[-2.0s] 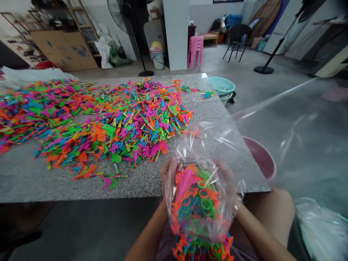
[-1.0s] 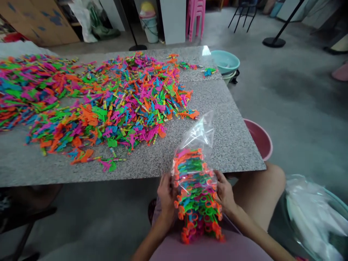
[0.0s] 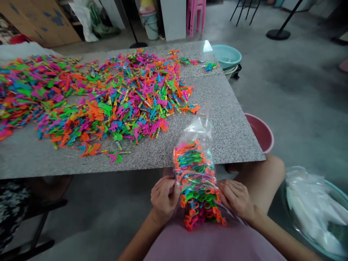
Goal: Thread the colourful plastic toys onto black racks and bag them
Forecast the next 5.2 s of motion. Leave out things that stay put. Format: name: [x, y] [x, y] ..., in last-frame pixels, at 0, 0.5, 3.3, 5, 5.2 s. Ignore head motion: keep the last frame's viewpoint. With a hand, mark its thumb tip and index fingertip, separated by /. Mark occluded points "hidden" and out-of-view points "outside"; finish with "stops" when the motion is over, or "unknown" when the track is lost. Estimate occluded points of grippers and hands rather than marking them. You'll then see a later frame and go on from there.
left hand: [175, 184]/[179, 186] [179, 191]/[181, 194] unknown
right hand: [220, 191]/[212, 186] [222, 197]/[217, 193] unknown

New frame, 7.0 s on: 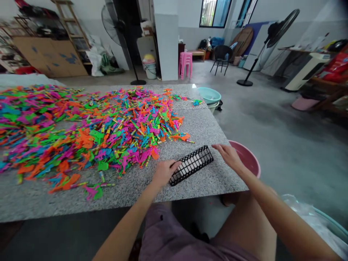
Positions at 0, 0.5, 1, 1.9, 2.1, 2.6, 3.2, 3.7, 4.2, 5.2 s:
black plastic rack: [191, 165] [181, 166] [181, 165] [180, 164] [180, 166] [186, 163] [185, 163] [183, 163] [179, 164] [183, 159]
blue and orange toy gun: [184, 138] [193, 138] [175, 171] [165, 174] [166, 177] [164, 177] [167, 180] [167, 180] [164, 179] hidden
green and orange toy gun: hidden [176, 138] [176, 138] [188, 142] [184, 156] [169, 162] [169, 162] [164, 166] [159, 161] [161, 159]
left hand: [179, 166]/[175, 166] [198, 191]/[189, 173] unknown
right hand: [212, 148]/[209, 149] [189, 150]/[190, 150] [169, 181]/[170, 180] [190, 146]/[187, 145] [180, 163]/[178, 160] [165, 165]/[163, 165] [168, 168]/[162, 167] [167, 169]/[160, 167] [169, 153]/[166, 148] [174, 178]/[174, 177]

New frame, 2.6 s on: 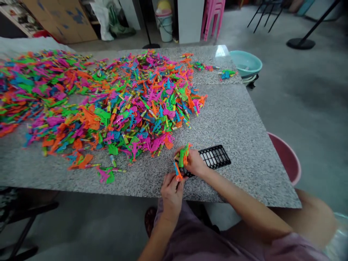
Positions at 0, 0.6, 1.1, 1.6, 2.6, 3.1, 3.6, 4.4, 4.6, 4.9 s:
black plastic rack: [206, 159] [205, 159] [203, 158] [200, 166] [206, 160] [201, 166] [203, 163] [205, 163] [205, 163] [210, 159]
blue and orange toy gun: [178, 171] [181, 174] [180, 174] [178, 180] hidden hidden hidden hidden hidden hidden
green and orange toy gun: [184, 155] [184, 156] [178, 160] [174, 159] [176, 157] [176, 164] [174, 158] stops
blue toy gun with orange ring: hidden hidden hidden hidden [190, 170] [184, 175] stops
green toy gun: hidden hidden hidden hidden hidden hidden [197, 131] [201, 137] [203, 152] [190, 153]
left hand: [184, 178]/[184, 176] [183, 179]/[184, 177] [183, 179]/[185, 179] [180, 165]/[185, 162] [186, 169]/[185, 157] [190, 174]/[183, 158] [187, 173]/[183, 162] stops
right hand: [180, 158]/[177, 157] [183, 161]/[176, 159] [181, 163]/[174, 160] [185, 143]/[182, 137] [190, 175]/[189, 173] [192, 168]/[188, 160] [200, 143]/[201, 139] [196, 153]/[197, 155] [193, 156]/[194, 154] [184, 160]/[184, 158]

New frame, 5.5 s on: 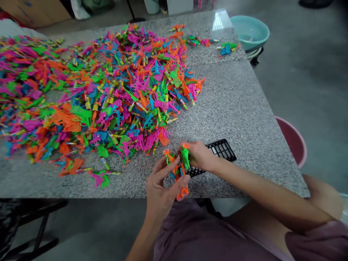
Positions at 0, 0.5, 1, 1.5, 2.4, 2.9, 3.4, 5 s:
black plastic rack: [212, 156] [210, 155] [208, 159] [207, 161] [203, 161] [202, 160] [211, 155] [206, 163]
green toy gun: [185, 157] [180, 161] [180, 163] [181, 162] [179, 160] [182, 158] [181, 158] hidden
orange toy gun: hidden [185, 87] [189, 85] [219, 160] [191, 196] [190, 189] [195, 188] hidden
magenta and blue toy gun: hidden hidden hidden [187, 100] [183, 98] [209, 136] [187, 154] [196, 169]
pink toy gun: [193, 91] [193, 91] [193, 91] [193, 91] [193, 91] [193, 91] [193, 91] [209, 131]
left hand: [187, 176]/[179, 160] [185, 175]/[182, 164] [183, 172]/[181, 158] [187, 173]/[182, 154] [188, 168]/[180, 153] [190, 170]/[182, 153] [190, 170]/[182, 153] [191, 169]/[187, 155]
right hand: [184, 158]/[177, 155] [182, 160]/[176, 156] [187, 102]/[192, 95] [201, 168]/[201, 164] [186, 108]/[187, 103] [201, 145]/[202, 144] [185, 157]/[180, 154] [207, 144]/[204, 143]

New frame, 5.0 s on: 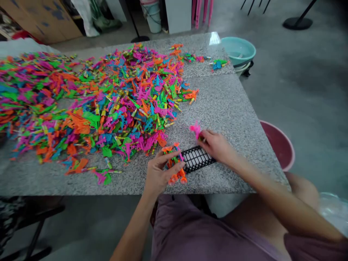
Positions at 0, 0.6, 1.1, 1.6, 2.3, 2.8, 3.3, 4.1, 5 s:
black plastic rack: [195, 159] [198, 155] [200, 157] [198, 154] [198, 158] [193, 159] [196, 157] [205, 154] [197, 153]
pink toy gun: [196, 131] [195, 161] [186, 168] [186, 167] [186, 171] [185, 171] [188, 170] [189, 172] hidden
orange toy gun: [191, 95] [191, 95] [191, 95] [188, 93] [205, 138] [206, 142] [208, 142] [189, 152] [180, 143]
green and pink toy gun: hidden hidden hidden hidden [195, 103] [195, 103] [195, 103] [195, 103] [192, 118]
left hand: [183, 164]/[180, 153] [184, 165]/[180, 152] [186, 168]/[187, 154] [185, 178]/[189, 161] [184, 178]/[189, 166] [183, 177]/[188, 166] [183, 176]/[189, 165] [183, 177]/[190, 166] [181, 172]/[186, 164]
right hand: [199, 145]/[197, 144] [189, 172]/[188, 170] [190, 174]/[183, 169] [186, 101]/[191, 102] [191, 156]/[194, 155] [197, 154]/[198, 156] [197, 158]/[196, 156] [183, 155]/[181, 154] [194, 118]/[188, 119]

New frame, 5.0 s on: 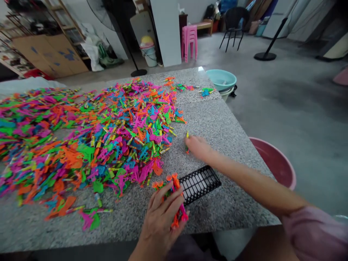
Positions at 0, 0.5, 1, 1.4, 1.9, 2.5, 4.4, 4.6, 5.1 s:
black plastic rack: [196, 186] [194, 189] [195, 186] [190, 199] [191, 204] [194, 200] [200, 197] [197, 196] [191, 205]
orange toy gun: [176, 183] [176, 188] [174, 196] hidden hidden hidden hidden hidden hidden
green and pink toy gun: [188, 144] [202, 166] [191, 205] [182, 226] [180, 233] hidden hidden hidden hidden
bunch of colourful toy guns: hidden hidden hidden [151, 159] [171, 144] [204, 142] stops
magenta toy gun: hidden hidden hidden [146, 173] [164, 166] [202, 166] [182, 196] [175, 193] [174, 204]
left hand: [180, 210]/[185, 200] [183, 215]/[186, 198] [187, 214]/[187, 197] [181, 230]/[184, 212] [181, 236]/[184, 218] [182, 228]/[189, 214] [178, 236]/[183, 222] [179, 236]/[185, 223] [177, 232]/[180, 222]
right hand: [190, 145]/[185, 145] [202, 174]/[202, 164] [192, 206]/[187, 202] [173, 180]/[168, 181] [177, 171]/[170, 162] [200, 166]/[198, 165] [176, 198]/[168, 189] [176, 197]/[172, 192] [176, 152]/[176, 157]

